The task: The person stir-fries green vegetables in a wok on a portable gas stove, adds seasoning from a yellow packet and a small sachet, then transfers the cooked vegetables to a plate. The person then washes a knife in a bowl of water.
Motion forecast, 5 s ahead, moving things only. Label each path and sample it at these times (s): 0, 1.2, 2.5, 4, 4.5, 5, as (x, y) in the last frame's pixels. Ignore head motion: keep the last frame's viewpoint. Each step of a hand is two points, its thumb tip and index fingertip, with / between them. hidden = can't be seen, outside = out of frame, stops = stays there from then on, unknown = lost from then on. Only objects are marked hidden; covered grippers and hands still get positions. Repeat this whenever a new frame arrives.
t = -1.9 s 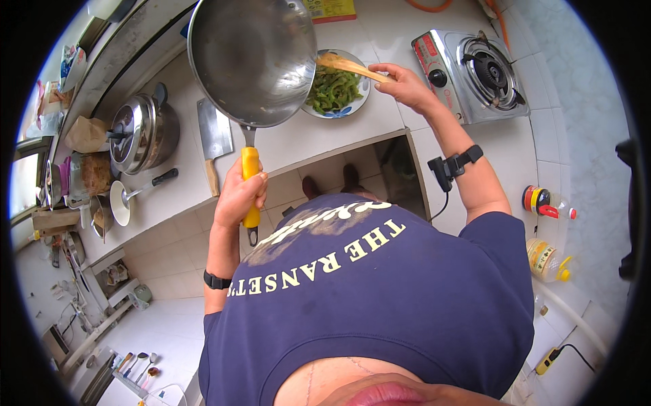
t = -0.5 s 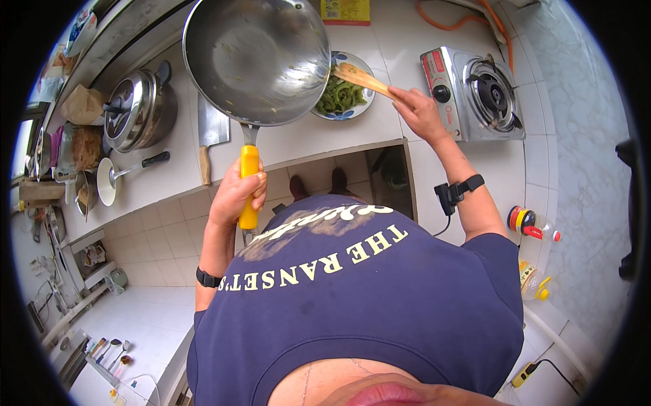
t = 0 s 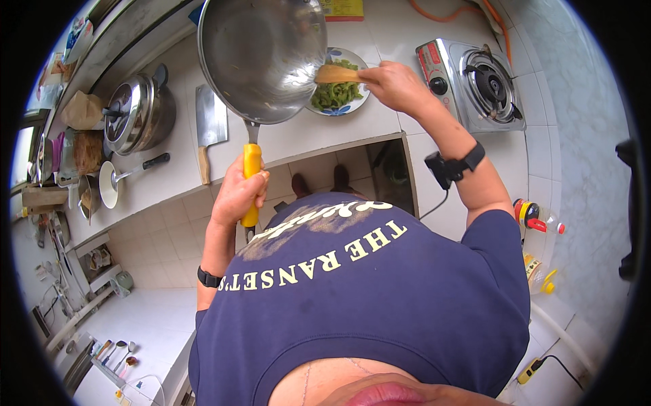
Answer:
steel wok with yellow handles: (262, 56) (212, 111) (153, 263) (98, 303) (86, 305) (75, 298)
wooden spatula: (344, 75) (303, 71) (72, 280) stops
cleaver with wooden handle: (211, 124) hidden (231, 106) (107, 261) (90, 276) (77, 273)
left hand: (265, 175)/(263, 168) (228, 248)/(233, 236) (217, 320)/(216, 311) (126, 320)/(126, 315) (105, 317)/(104, 314) (88, 308)/(88, 305)
right hand: (369, 82)/(362, 73) (346, 91)/(337, 70) (221, 152)/(228, 140) (117, 260)/(116, 258) (96, 273)/(96, 273) (81, 272)/(81, 271)

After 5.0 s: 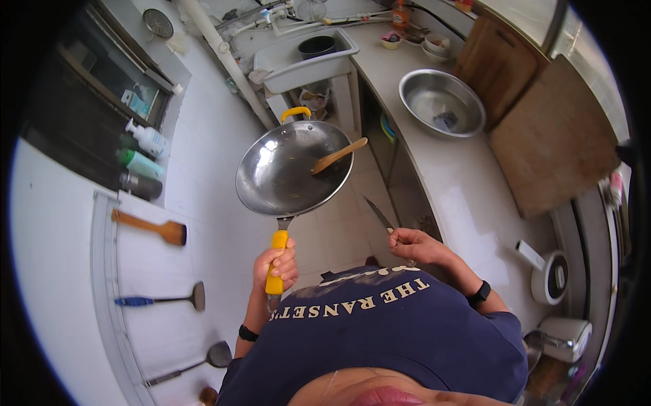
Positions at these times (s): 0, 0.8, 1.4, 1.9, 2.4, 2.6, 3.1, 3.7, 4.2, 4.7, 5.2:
steel wok with yellow handles: (294, 170) (261, 39) (273, 21) (273, 31) (273, 37) (276, 40) (298, 34) stops
cleaver with wooden handle: (381, 217) (319, 84) (325, 52) (319, 52) (318, 56) (321, 56) (341, 48) (407, 56) (437, 76) (441, 92) (445, 98)
pink dishcloth: (392, 38) (392, 38) (392, 38) (392, 38) (392, 38) (392, 38) (392, 38) (392, 38) (391, 38) (392, 40) (420, 66)
left hand: (278, 250)/(285, 246) (252, 89)/(257, 87) (263, 61)/(267, 61) (267, 68)/(270, 68) (268, 77)/(271, 77) (270, 81)/(276, 82) (266, 74)/(265, 76) (380, 73)/(381, 79) (385, 45)/(383, 45) (391, 38)/(388, 39) (421, 65)/(423, 66)
right hand: (391, 251)/(393, 250) (327, 100)/(328, 98) (331, 57)/(331, 56) (322, 56)/(324, 56) (320, 62)/(321, 62) (320, 63)/(321, 64) (334, 61)/(335, 63) (389, 76)/(392, 75) (412, 88)/(432, 95) (414, 99)/(429, 106) (417, 107)/(433, 113)

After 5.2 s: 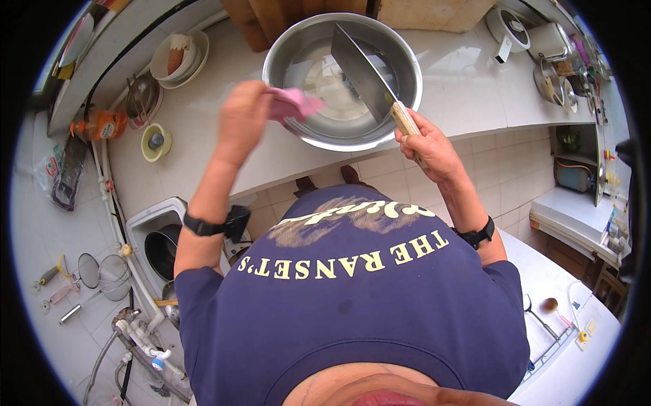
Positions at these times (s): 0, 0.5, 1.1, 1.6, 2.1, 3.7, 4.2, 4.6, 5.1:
cleaver with wooden handle: (367, 78) (390, 85) (379, 72) (375, 86) (397, 105) (385, 100) (374, 115) (378, 100) (461, 164)
pink dishcloth: (292, 104) (320, 117) (358, 94) (315, 62) (316, 91) (353, 77) (313, 72) (318, 85) (318, 85)
left hand: (267, 97)/(265, 94) (317, 124)/(321, 122) (352, 98)/(348, 94) (313, 60)/(311, 56) (308, 92)/(305, 91) (349, 88)/(350, 82) (304, 80)/(303, 76) (293, 89)/(290, 74) (337, 186)/(338, 181)
right hand: (404, 141)/(392, 110) (412, 147)/(400, 117) (388, 128)/(377, 103) (414, 160)/(394, 121) (454, 151)/(446, 122) (437, 131)/(433, 124) (447, 160)/(438, 135) (430, 178)/(425, 147) (398, 173)/(399, 162)

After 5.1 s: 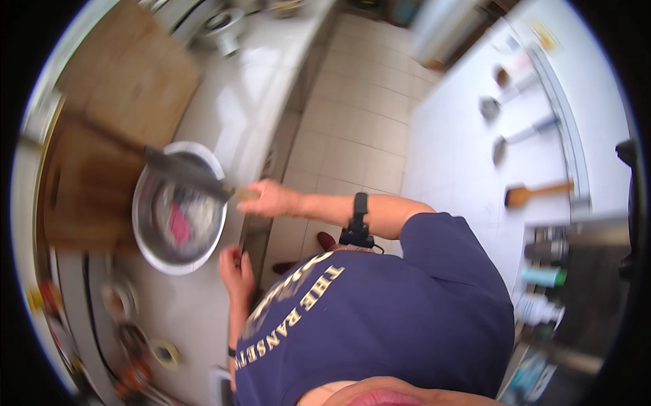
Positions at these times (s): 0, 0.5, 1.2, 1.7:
cleaver with wooden handle: (193, 177) (468, 104) (530, 158) (534, 178)
left hand: (244, 256)/(240, 252) (280, 233)/(277, 231) (305, 220)/(302, 215) (310, 224)/(306, 220)
right hand: (240, 207)/(240, 199) (430, 149)/(429, 153) (496, 172)/(492, 177) (491, 191)/(486, 188)

